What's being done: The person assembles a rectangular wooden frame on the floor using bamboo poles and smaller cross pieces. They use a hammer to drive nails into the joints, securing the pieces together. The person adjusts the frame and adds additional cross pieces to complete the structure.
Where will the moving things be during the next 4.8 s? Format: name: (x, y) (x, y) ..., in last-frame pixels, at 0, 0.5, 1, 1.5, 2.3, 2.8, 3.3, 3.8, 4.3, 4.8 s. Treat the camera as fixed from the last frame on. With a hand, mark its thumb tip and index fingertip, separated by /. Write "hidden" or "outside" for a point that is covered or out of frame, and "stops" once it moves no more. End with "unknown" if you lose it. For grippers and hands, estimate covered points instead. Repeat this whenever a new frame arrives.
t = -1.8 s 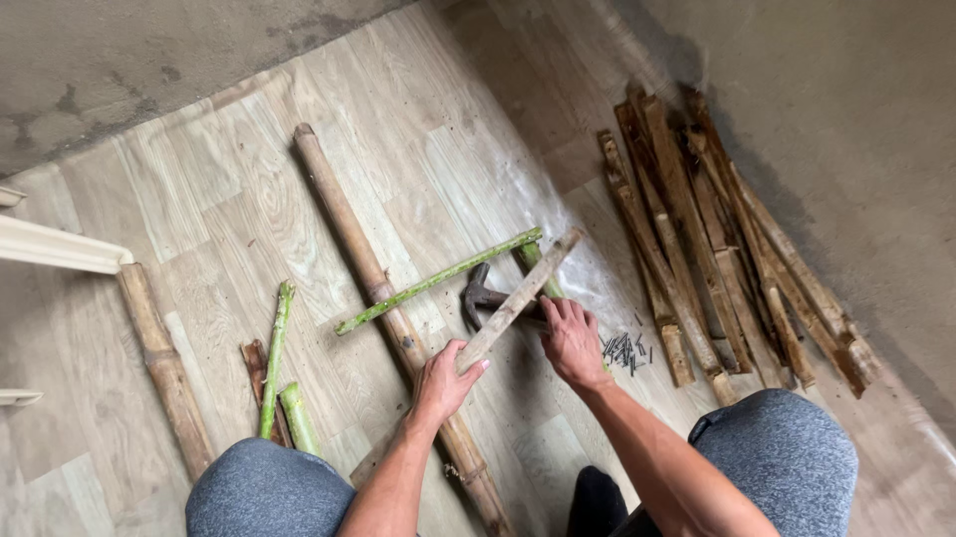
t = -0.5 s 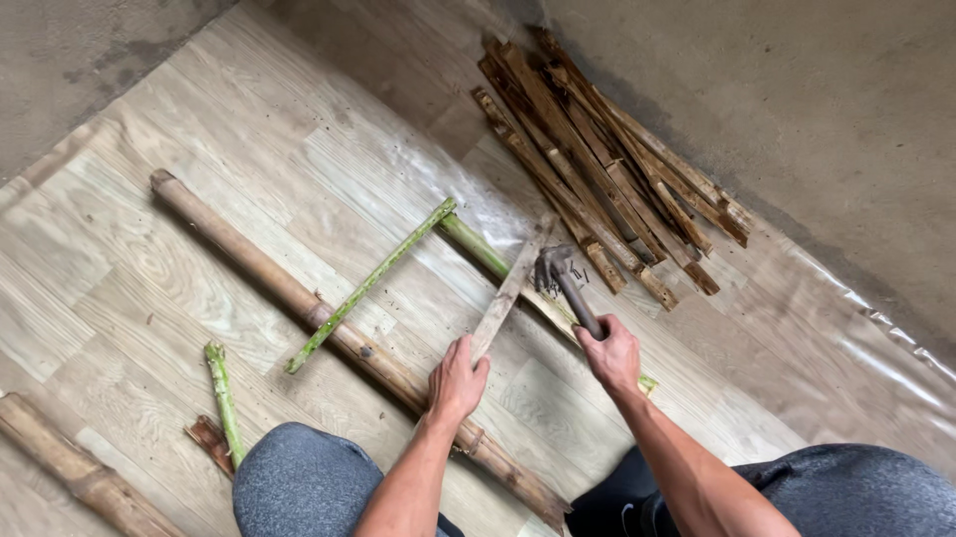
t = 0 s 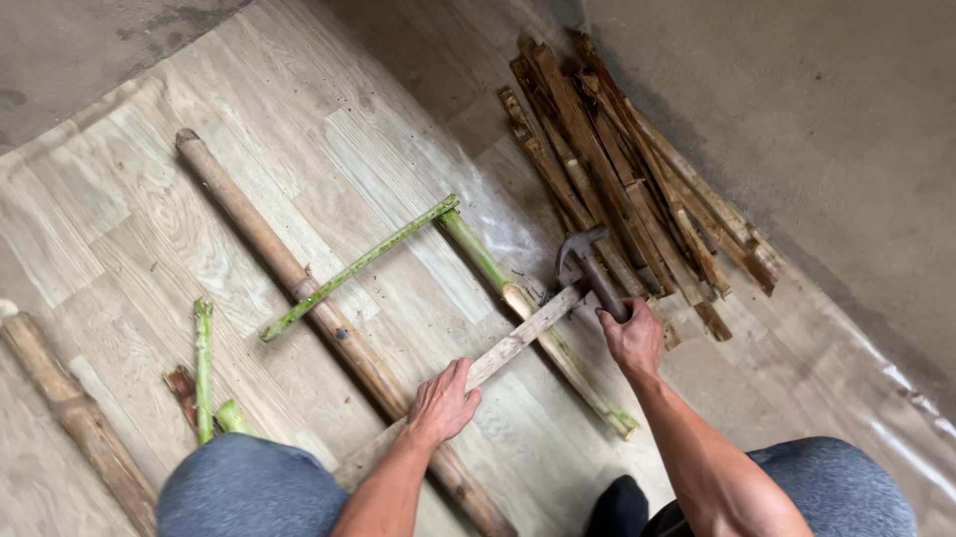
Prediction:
pale flat wooden slat: (478, 373) (497, 403) (501, 415) (505, 428) (508, 425) (505, 424) (496, 431) (481, 435) (490, 427) (492, 428)
left hand: (477, 387)/(467, 367) (499, 423)/(491, 390) (500, 434)/(489, 402) (498, 440)/(492, 427) (507, 429)/(491, 421) (502, 427)/(487, 423) (490, 443)/(471, 432) (483, 452)/(467, 427) (499, 444)/(481, 428) (497, 452)/(480, 428)
right hand: (600, 310)/(622, 305) (622, 315)/(641, 303) (580, 362)/(571, 346) (577, 362)/(582, 355) (593, 356)/(585, 343) (582, 359)/(574, 352) (567, 376)/(560, 360) (579, 356)/(572, 338) (583, 343)/(587, 321) (588, 341)/(590, 333)

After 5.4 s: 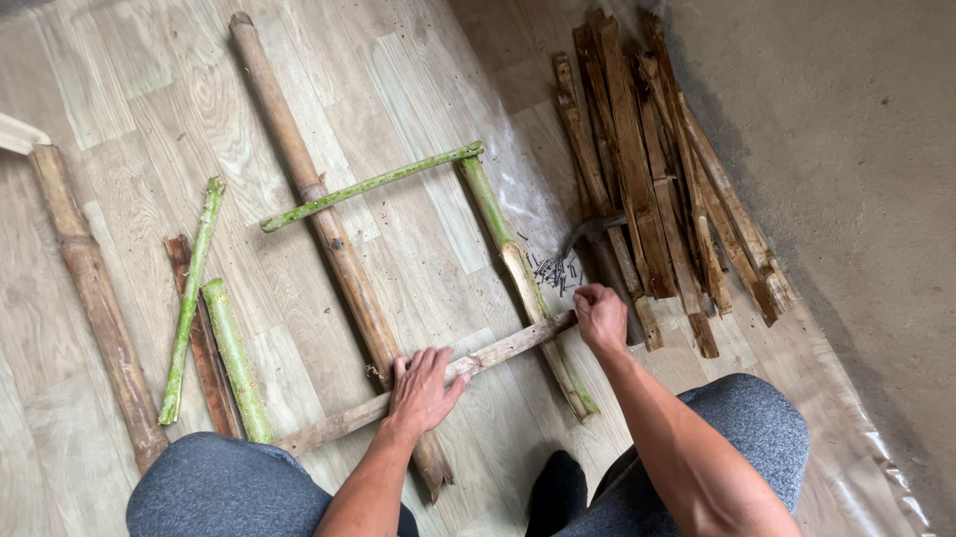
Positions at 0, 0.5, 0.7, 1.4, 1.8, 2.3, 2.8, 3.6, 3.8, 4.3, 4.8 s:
pale flat wooden slat: (460, 368) (421, 384) (421, 382) (422, 379) (408, 367) (409, 364) (429, 377) (420, 379) (421, 383) (425, 378) (425, 373)
claw hammer: (608, 265) (608, 265) (608, 265) (608, 265) (608, 265) (608, 265) (596, 257) (569, 293) (571, 317) (570, 331) (568, 335)
left hand: (465, 377)/(447, 349) (467, 372)/(457, 344) (466, 372)/(458, 350) (466, 361)/(455, 334) (480, 324)/(486, 303) (495, 320)/(498, 313) (517, 320)/(512, 316) (523, 317)/(525, 312) (525, 325)/(528, 319) stops
right hand: (577, 296)/(580, 292) (560, 284)/(572, 283) (563, 284)/(571, 283) (569, 274)/(578, 274) (496, 317)/(496, 308) (568, 309)/(575, 307) (594, 298)/(623, 273) (561, 327)/(560, 324) (560, 348)/(565, 349) (560, 357)/(569, 350) (559, 358)/(569, 346)

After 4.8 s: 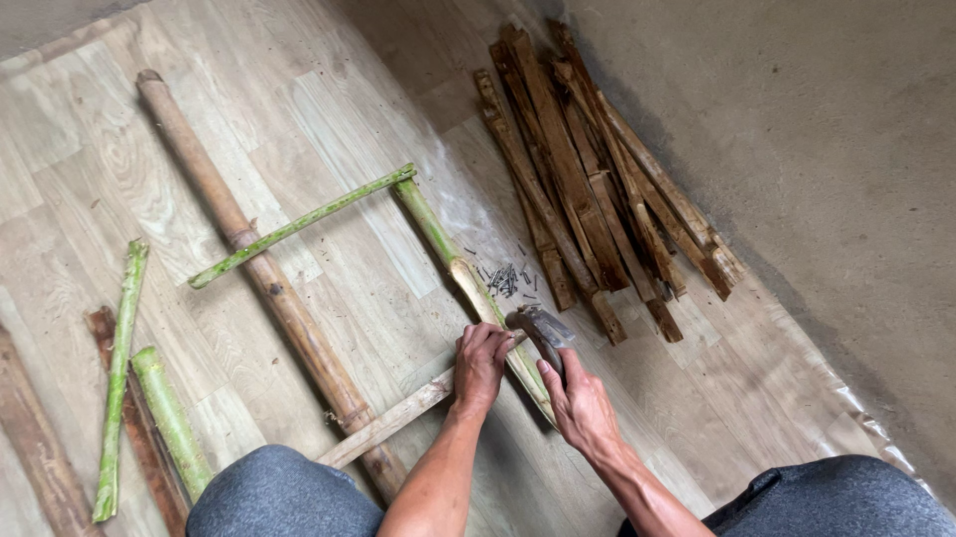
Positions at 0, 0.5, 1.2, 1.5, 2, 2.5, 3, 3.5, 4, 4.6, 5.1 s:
claw hammer: (550, 351) (549, 349) (556, 336) (544, 352) (544, 351) (548, 352) (558, 337) (558, 340) (543, 361) (545, 358) (564, 334)
right hand: (543, 364)/(551, 353) (545, 366)/(553, 358) (550, 353)/(556, 332) (540, 363)/(550, 361) (543, 362)/(553, 361) (543, 361)/(554, 367) (553, 351)/(559, 347) (552, 350)/(559, 350) (536, 371)/(549, 369) (540, 366)/(556, 367) (562, 346)/(565, 356)

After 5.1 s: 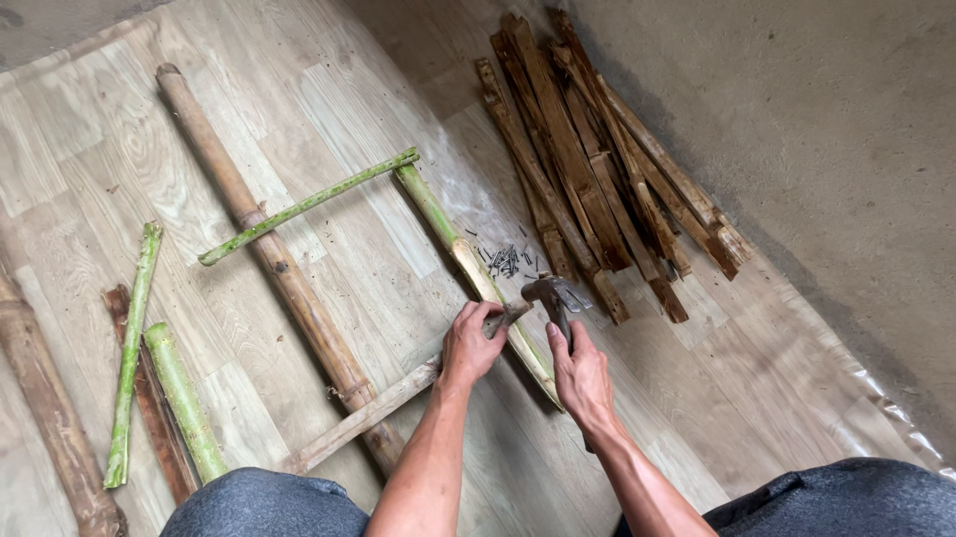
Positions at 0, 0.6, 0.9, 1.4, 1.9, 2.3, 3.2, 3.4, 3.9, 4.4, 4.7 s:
claw hammer: (559, 318) (546, 337) (542, 336) (539, 334) (538, 342) (543, 334) (548, 339) (548, 342) (539, 344) (540, 337) (553, 337)
right hand: (553, 325)/(557, 337) (538, 342)/(549, 358) (533, 338)/(544, 355) (529, 347)/(539, 336) (527, 346)/(542, 353) (533, 338)/(542, 344) (541, 344)/(550, 352) (538, 343)/(548, 348) (534, 353)/(541, 346) (533, 344)/(547, 349) (536, 345)/(547, 344)

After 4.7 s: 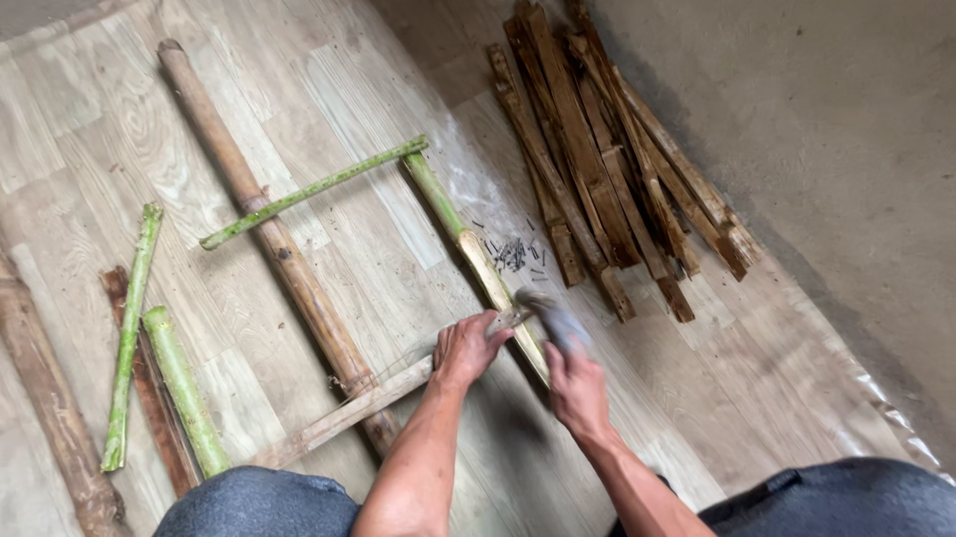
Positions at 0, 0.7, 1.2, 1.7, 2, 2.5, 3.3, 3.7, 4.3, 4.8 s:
claw hammer: (560, 334) (543, 329) (546, 332) (560, 335) (563, 334) (561, 330) (473, 364) (421, 387) (394, 400) (392, 408)
left hand: (510, 333)/(494, 315) (503, 323)/(489, 307) (504, 334)/(491, 324) (504, 271)/(505, 261) (503, 251)/(506, 245) (507, 255)/(505, 243) (364, 372)/(360, 363) (344, 411)/(340, 412) (354, 410)/(346, 410) (357, 410)/(349, 409)
right hand: (543, 342)/(553, 341) (536, 346)/(548, 352) (539, 352)/(553, 358) (553, 335)/(559, 356) (553, 334)/(562, 354) (553, 332)/(559, 353) (461, 368)/(477, 386) (410, 401)/(432, 416) (386, 414)/(413, 420) (382, 423)/(404, 417)

